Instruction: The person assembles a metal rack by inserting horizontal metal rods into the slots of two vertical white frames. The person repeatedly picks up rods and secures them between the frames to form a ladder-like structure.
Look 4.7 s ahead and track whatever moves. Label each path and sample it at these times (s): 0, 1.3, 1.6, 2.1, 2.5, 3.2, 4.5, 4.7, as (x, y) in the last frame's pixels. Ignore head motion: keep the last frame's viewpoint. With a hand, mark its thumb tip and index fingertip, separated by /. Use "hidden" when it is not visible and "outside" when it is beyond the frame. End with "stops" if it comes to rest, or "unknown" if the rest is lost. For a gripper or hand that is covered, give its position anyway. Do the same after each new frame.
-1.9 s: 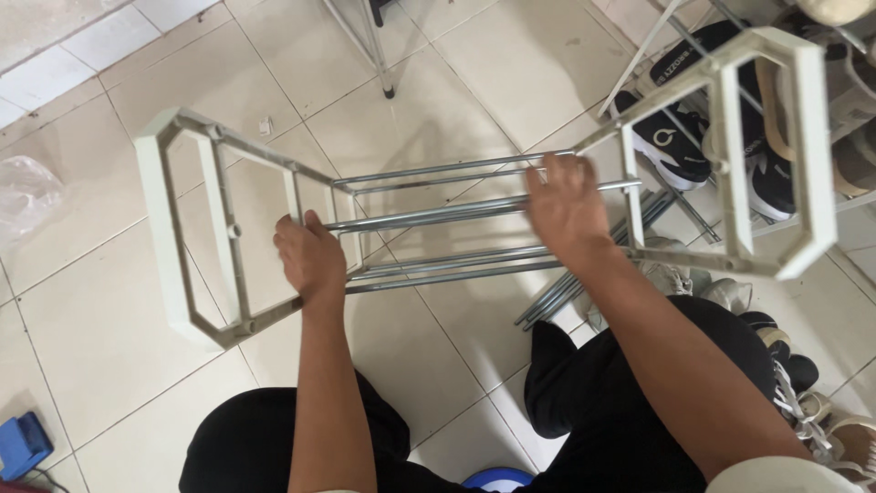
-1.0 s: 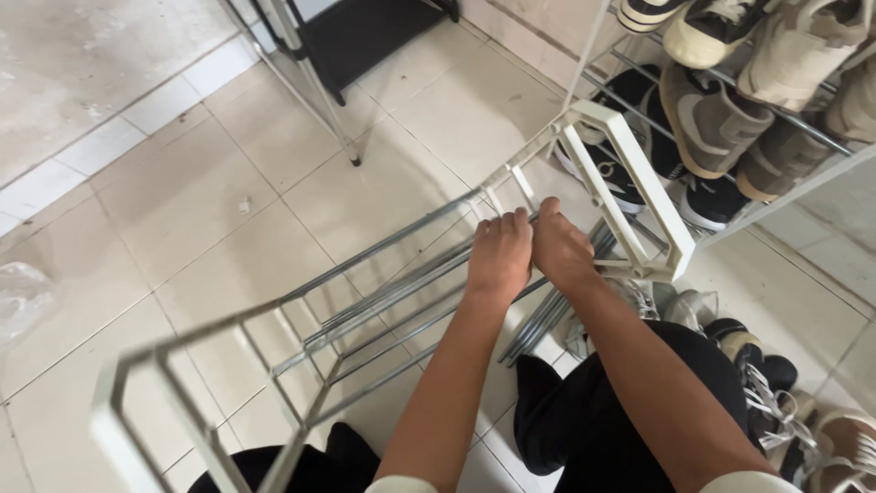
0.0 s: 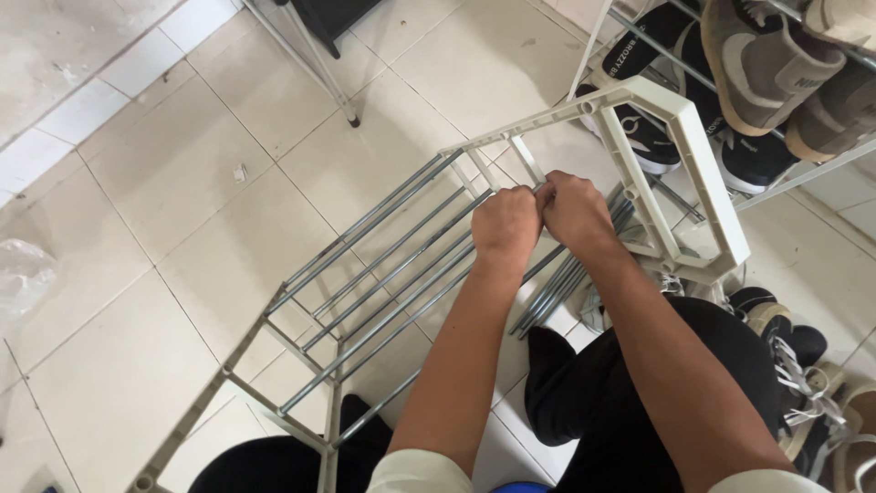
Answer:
silver metal rod: (422, 293) (418, 289) (418, 291) (421, 299) (421, 301) (418, 294) (423, 269) (421, 272)
left hand: (550, 187)/(525, 216) (534, 171)/(522, 197) (530, 177)/(520, 204) (530, 177)/(507, 212) (530, 176)/(510, 215) (526, 187)/(505, 205) (320, 318)/(232, 344) (319, 322)/(238, 348)
right hand: (544, 186)/(546, 190) (532, 190)/(532, 178) (532, 187)/(532, 180) (533, 190)/(528, 183) (528, 190)/(526, 187) (527, 199)/(529, 193) (537, 193)/(578, 180) (540, 191)/(582, 173)

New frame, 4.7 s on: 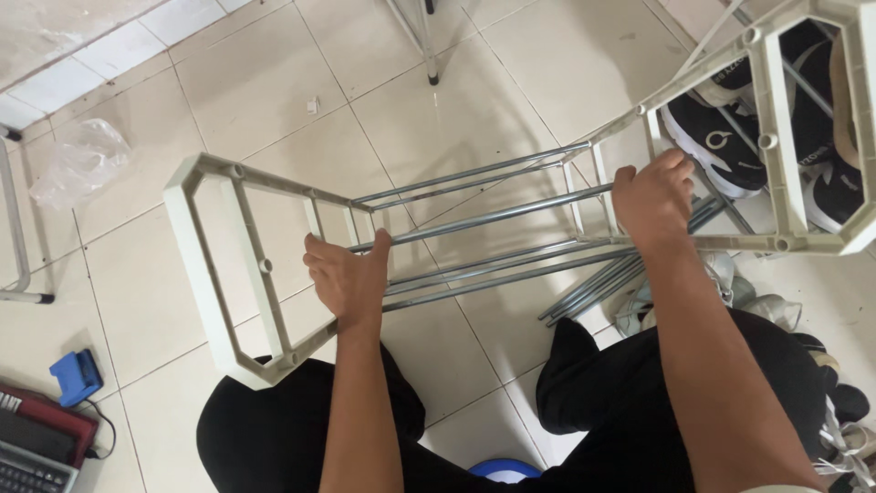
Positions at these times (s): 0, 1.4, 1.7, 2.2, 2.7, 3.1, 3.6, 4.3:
white-framed rack with metal rods: (479, 229) (480, 230) (480, 230) (481, 229) (484, 224) (472, 196) (463, 182) (470, 192)
silver metal rod: (489, 216) (492, 221) (491, 219) (490, 216) (491, 220) (478, 187) (465, 158) (471, 161)
left hand: (385, 237)/(307, 239) (385, 239)/(310, 239) (399, 233)/(313, 236) (397, 233)/(312, 235) (394, 230)/(310, 238) (383, 186)/(285, 182) (425, 200)/(365, 179) (548, 278)/(552, 260)
right hand: (622, 170)/(671, 161) (636, 180)/(654, 190) (604, 176)/(666, 164) (631, 173)/(647, 182) (640, 178)/(646, 187) (580, 166)/(642, 135) (523, 221)/(539, 194) (593, 225)/(594, 212)

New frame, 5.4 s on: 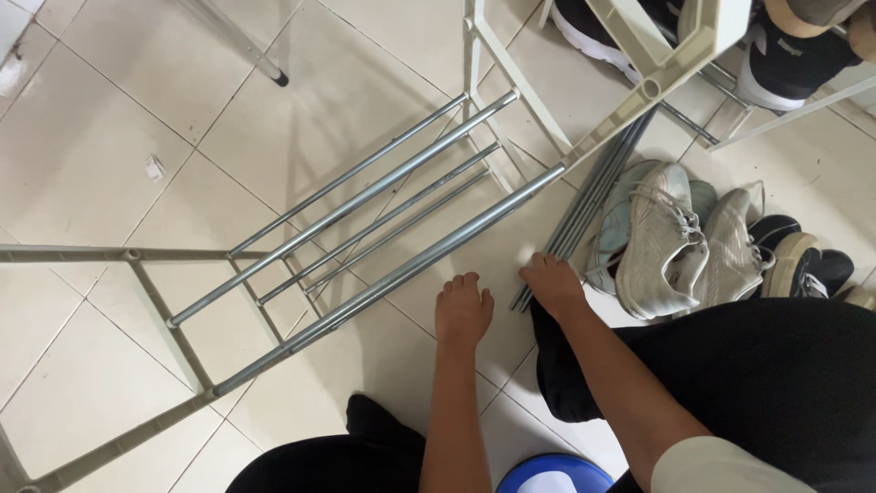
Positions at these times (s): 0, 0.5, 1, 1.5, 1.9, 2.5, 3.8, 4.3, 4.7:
white-framed rack with metal rods: (376, 226) (376, 226) (376, 226) (376, 226) (371, 222) (390, 241) (402, 264) (411, 272) (408, 282)
silver metal rod: (350, 205) (350, 205) (350, 205) (350, 205) (353, 196) (379, 241) (422, 262) (429, 268) (427, 281)
silver metal rod: (580, 208) (559, 200) (602, 240) (657, 324) (583, 267) (576, 303) (398, 341) (412, 337) (398, 324)
left hand: (486, 294)/(475, 282) (481, 307)/(467, 284) (463, 316)/(456, 302) (358, 394)/(340, 375) (256, 369)/(236, 359) (182, 328)/(78, 354) (144, 342)/(130, 346) (158, 339)/(139, 354) (145, 336)/(140, 358)
right hand: (538, 285)/(530, 276) (513, 270)/(505, 270) (502, 288)/(502, 270) (517, 328)/(520, 284) (488, 292)/(467, 257) (485, 327)/(479, 314) (285, 342)/(305, 319) (268, 360)/(314, 311) (258, 356)/(308, 316)

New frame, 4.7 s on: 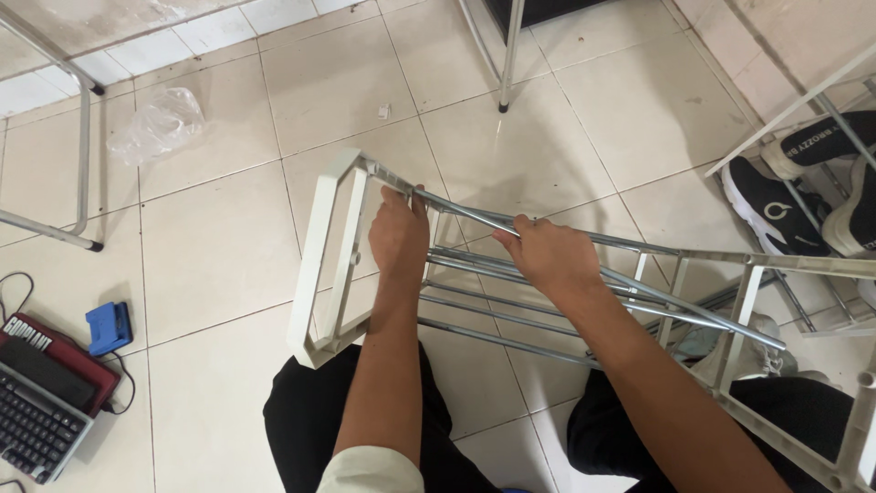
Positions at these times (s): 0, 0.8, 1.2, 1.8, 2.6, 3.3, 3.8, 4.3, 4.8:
silver metal rod: (561, 286) (563, 298) (564, 302) (565, 301) (571, 303) (572, 311) (568, 312) (563, 312) (561, 299)
silver metal rod: (595, 266) (592, 263) (593, 251) (592, 253) (593, 244) (593, 246) (589, 248) (588, 250) (584, 241)
left hand: (419, 191)/(400, 203) (422, 192)/(402, 198) (424, 192)/(407, 201) (421, 198)/(410, 200) (423, 197)/(412, 202) (424, 196)/(419, 189) (423, 198)/(416, 190) (427, 197)/(416, 201) (423, 194)/(412, 202)
right hand: (497, 234)/(525, 236) (502, 240)/(525, 233) (502, 225)/(514, 227) (497, 216)/(517, 240) (467, 203)/(470, 212) (456, 206)/(474, 214) (448, 204)/(464, 210) (442, 188)/(455, 214) (462, 208)/(474, 204)

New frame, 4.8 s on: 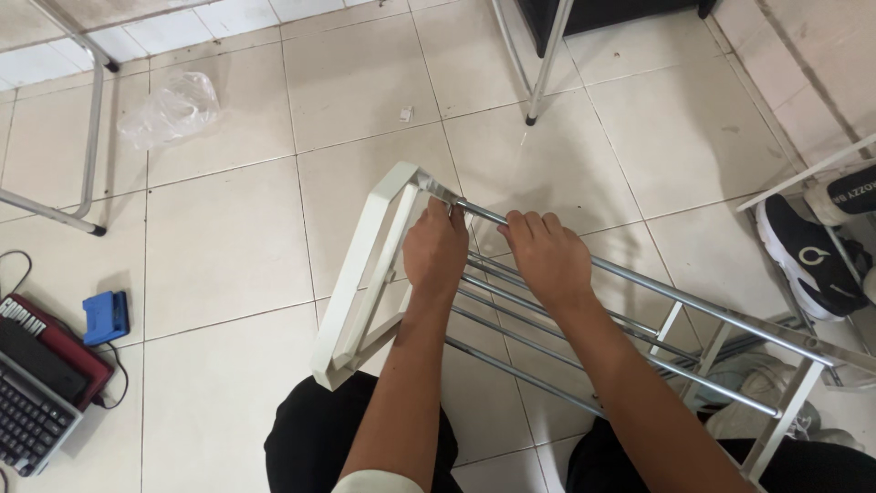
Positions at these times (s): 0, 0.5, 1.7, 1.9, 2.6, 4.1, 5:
white-framed rack with metal rods: (568, 322) (566, 325) (561, 318) (573, 331) (576, 332) (584, 312) (580, 322)
silver metal rod: (595, 331) (597, 335) (600, 332) (585, 336) (584, 334) (581, 318) (586, 326)
silver metal rod: (637, 279) (633, 280) (637, 273) (607, 270) (607, 270) (603, 250) (598, 261)
left hand: (459, 209)/(447, 216) (460, 206)/(444, 216) (459, 211)/(445, 204) (470, 213)/(435, 198) (465, 225)/(432, 214) (761, 291)/(762, 275) (808, 306)/(729, 307)
right hand: (502, 229)/(516, 225) (499, 220)/(515, 227) (665, 300)/(689, 285) (656, 301)/(678, 309) (656, 305)/(669, 312) (817, 284)/(812, 275) (846, 292)/(801, 282)

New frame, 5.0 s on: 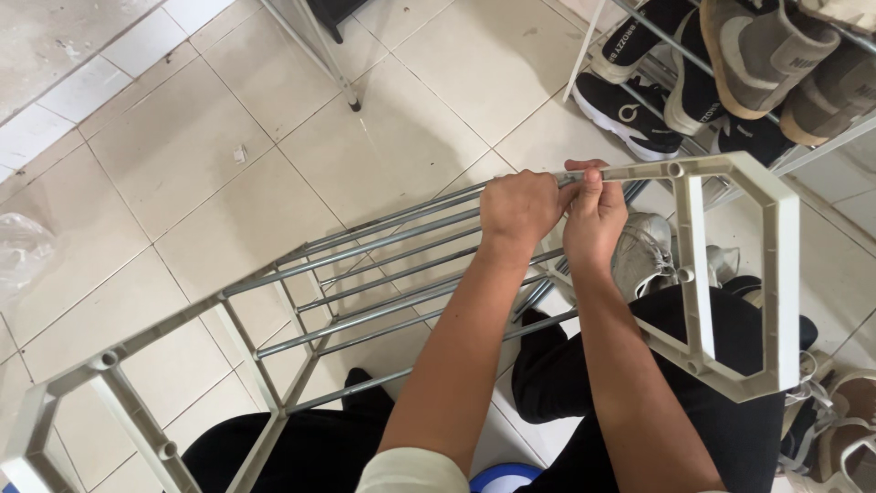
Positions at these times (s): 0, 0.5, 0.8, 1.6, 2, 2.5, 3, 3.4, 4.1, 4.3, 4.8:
white-framed rack with metal rods: (424, 290) (418, 299) (418, 302) (414, 297) (410, 300) (412, 295) (405, 296) (408, 297) (405, 275) (395, 267) (384, 247)
silver metal rod: (431, 292) (425, 297) (425, 299) (418, 300) (414, 306) (420, 304) (411, 306) (413, 307) (406, 269) (398, 266) (384, 232)
silver metal rod: (418, 229) (411, 233) (409, 235) (400, 234) (401, 239) (407, 239) (401, 240) (406, 242) (379, 209) (376, 200) (355, 185)
left hand: (584, 186)/(537, 213) (586, 189)/(533, 212) (576, 188)/(532, 204) (238, 294)/(203, 321) (241, 281)/(228, 294) (262, 269)/(221, 290) (256, 266)/(224, 289) (278, 273)/(224, 291) (322, 289)/(245, 281) (326, 287)/(278, 281) (345, 302)/(304, 282)
right hand: (593, 166)/(570, 168) (593, 165)/(569, 166) (581, 163)/(564, 164) (544, 175)/(554, 177) (535, 175)/(559, 178) (553, 179)/(567, 180) (533, 205)/(587, 189) (528, 195)/(582, 191) (494, 171)/(555, 128) (482, 218)/(505, 187) (427, 284)/(450, 266)

